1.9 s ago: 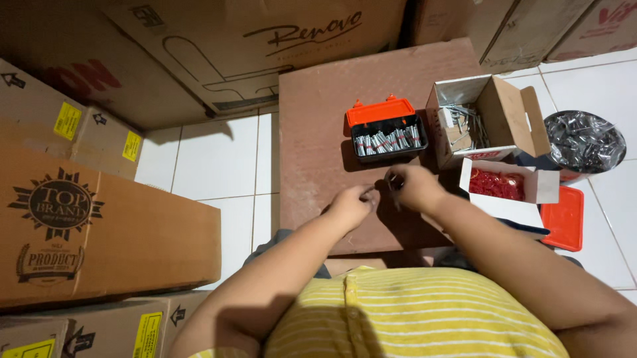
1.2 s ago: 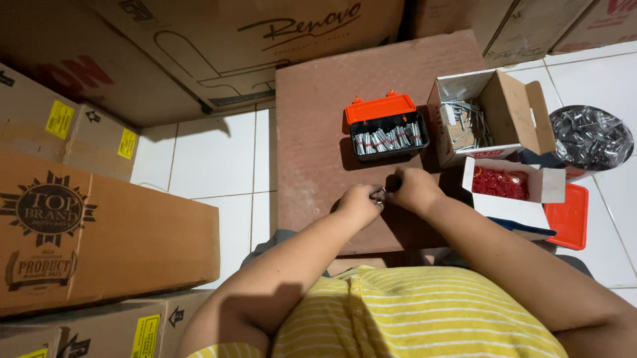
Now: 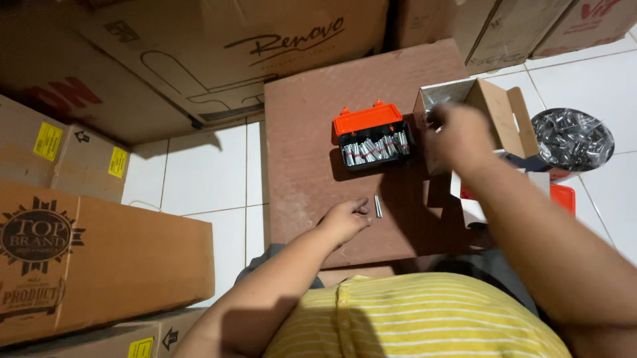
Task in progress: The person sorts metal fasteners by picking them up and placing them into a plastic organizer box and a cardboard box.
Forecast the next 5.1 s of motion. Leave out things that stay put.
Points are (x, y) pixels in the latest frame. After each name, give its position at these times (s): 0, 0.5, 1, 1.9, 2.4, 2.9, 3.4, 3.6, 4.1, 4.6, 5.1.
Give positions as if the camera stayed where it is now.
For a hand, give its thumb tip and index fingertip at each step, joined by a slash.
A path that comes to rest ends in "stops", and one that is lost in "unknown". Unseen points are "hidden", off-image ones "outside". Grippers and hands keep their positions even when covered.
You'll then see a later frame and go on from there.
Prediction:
left hand: (373, 220)/(365, 203) (372, 220)/(366, 202) (374, 221)/(366, 203) (371, 222)/(369, 205) (375, 216)/(370, 204) (377, 214)/(372, 203) (377, 217)/(371, 203) (370, 217)/(367, 204) (366, 223)/(363, 206) (365, 228)/(361, 215) (364, 229)/(361, 215)
right hand: (429, 133)/(431, 122) (448, 158)/(450, 157) (438, 156)/(443, 154) (384, 197)/(390, 188) (383, 195)/(383, 180) (395, 192)/(390, 179) (386, 195)/(386, 185) (444, 125)/(446, 112) (442, 149)/(446, 154) (443, 159)/(447, 158) (450, 161)/(453, 164)

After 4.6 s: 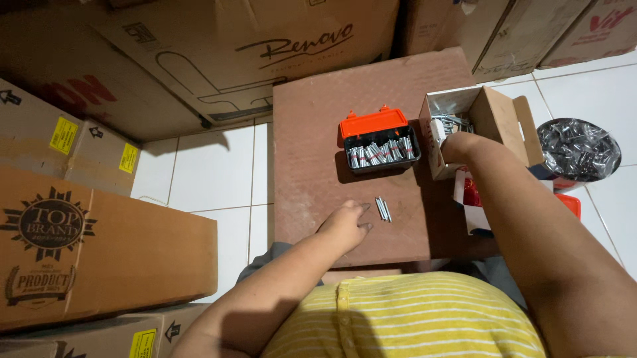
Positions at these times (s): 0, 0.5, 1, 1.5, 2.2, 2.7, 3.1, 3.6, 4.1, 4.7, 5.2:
left hand: (370, 226)/(366, 214) (369, 227)/(367, 213) (370, 228)/(369, 207) (370, 228)/(369, 206) (369, 220)/(366, 206) (374, 212)/(368, 207) (376, 211)/(373, 209) (385, 205)/(382, 198) (375, 210)/(373, 200) (367, 215)/(367, 206) (366, 218)/(365, 208)
right hand: (450, 161)/(454, 160) (457, 163)/(459, 166) (473, 160)/(457, 159) (481, 155)/(466, 158) (419, 184)/(420, 173) (372, 211)/(371, 202) (384, 209)/(383, 201) (388, 208)/(390, 197) (437, 135)/(438, 129) (460, 155)/(465, 157) (461, 154)/(462, 155)

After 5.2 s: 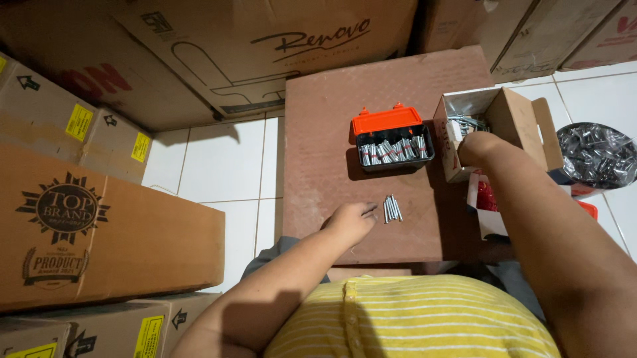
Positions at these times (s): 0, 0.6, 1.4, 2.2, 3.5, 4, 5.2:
left hand: (375, 218)/(374, 209) (376, 217)/(376, 206) (390, 226)/(387, 216) (387, 219)/(387, 208) (390, 219)/(389, 206) (390, 219)/(388, 206) (386, 224)/(385, 209)
right hand: (474, 157)/(475, 158) (470, 149)/(479, 152) (398, 198)/(397, 192) (394, 208)/(397, 200) (452, 149)/(456, 146) (464, 145)/(463, 144) (432, 183)/(428, 162)

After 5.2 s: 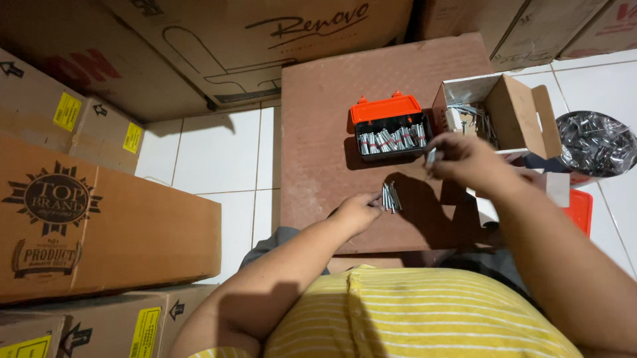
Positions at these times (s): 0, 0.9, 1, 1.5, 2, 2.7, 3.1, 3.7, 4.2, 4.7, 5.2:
bunch of silver nails: (390, 197) (388, 197) (386, 198) (389, 198) (385, 197) (380, 197) (378, 189) (367, 203) (372, 205) (383, 222) (381, 222)
left hand: (383, 212)/(382, 197) (383, 209)/(380, 199) (382, 207)/(380, 197) (381, 203)/(381, 196) (382, 201)/(378, 194) (385, 200)/(380, 193) (394, 185)/(391, 187) (370, 192)/(375, 197) (383, 204)/(378, 208) (384, 236)/(382, 237) (385, 237)/(382, 245)
right hand: (430, 169)/(426, 149) (393, 189)/(391, 183) (392, 196)/(392, 186) (402, 197)/(405, 187) (392, 198)/(392, 194) (383, 197)/(385, 192) (382, 195)/(384, 191) (369, 225)/(369, 180) (372, 226)/(369, 192) (379, 231)/(379, 220) (379, 230)/(379, 220)

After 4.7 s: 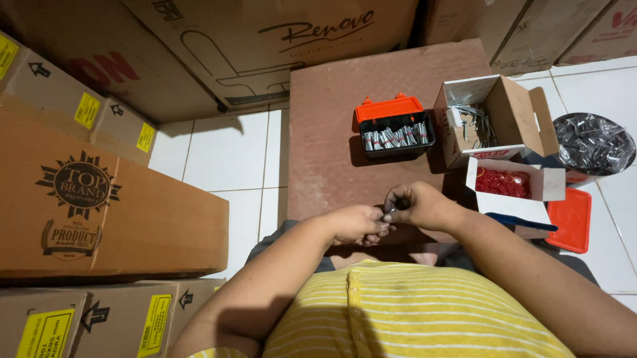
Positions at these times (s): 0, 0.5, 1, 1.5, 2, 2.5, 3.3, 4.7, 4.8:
bunch of silver nails: (388, 214) (387, 214) (384, 193) (381, 193) (377, 190) (379, 193) (379, 194) (386, 191) (384, 196)
left hand: (389, 226)/(387, 228) (390, 228)/(387, 235) (384, 207)/(391, 206) (391, 196)/(389, 200) (384, 192)/(385, 197) (385, 197)/(384, 203) (386, 199)/(385, 205) (395, 199)/(397, 201) (397, 188)/(399, 196)
right hand: (384, 222)/(385, 212) (384, 221)/(384, 211) (377, 202)/(381, 178) (381, 216)/(378, 175) (441, 174)/(442, 158) (512, 185)/(511, 184) (507, 173)/(510, 178) (411, 195)/(408, 193) (399, 204)/(397, 180)

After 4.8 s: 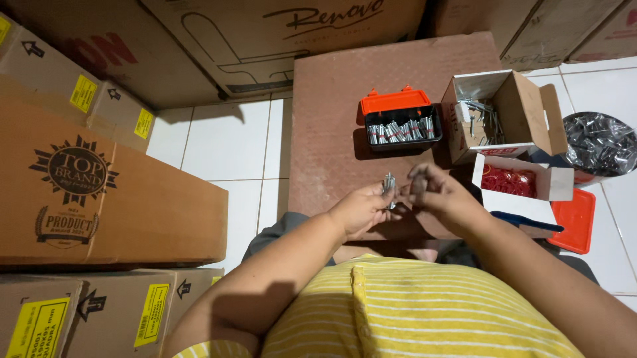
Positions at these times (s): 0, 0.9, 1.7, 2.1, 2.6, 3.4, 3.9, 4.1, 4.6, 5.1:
bunch of silver nails: (389, 191) (393, 192) (383, 188) (384, 194) (385, 194) (394, 194) (397, 191) (399, 196) (405, 203) (407, 196)
left hand: (403, 183)/(404, 192) (412, 186)/(399, 197) (391, 191)/(393, 194) (390, 195)/(394, 200) (391, 196)/(395, 203) (403, 198)/(400, 204) (405, 199)/(402, 203) (394, 206)/(392, 204) (398, 214)/(399, 216) (400, 215)/(394, 223)
right hand: (405, 199)/(403, 175) (394, 211)/(399, 177) (422, 226)/(417, 217) (433, 222)/(428, 212) (433, 226)/(430, 218) (408, 198)/(407, 196) (413, 193)/(402, 176) (398, 208)/(399, 182) (403, 210)/(399, 199) (400, 209)/(397, 193)

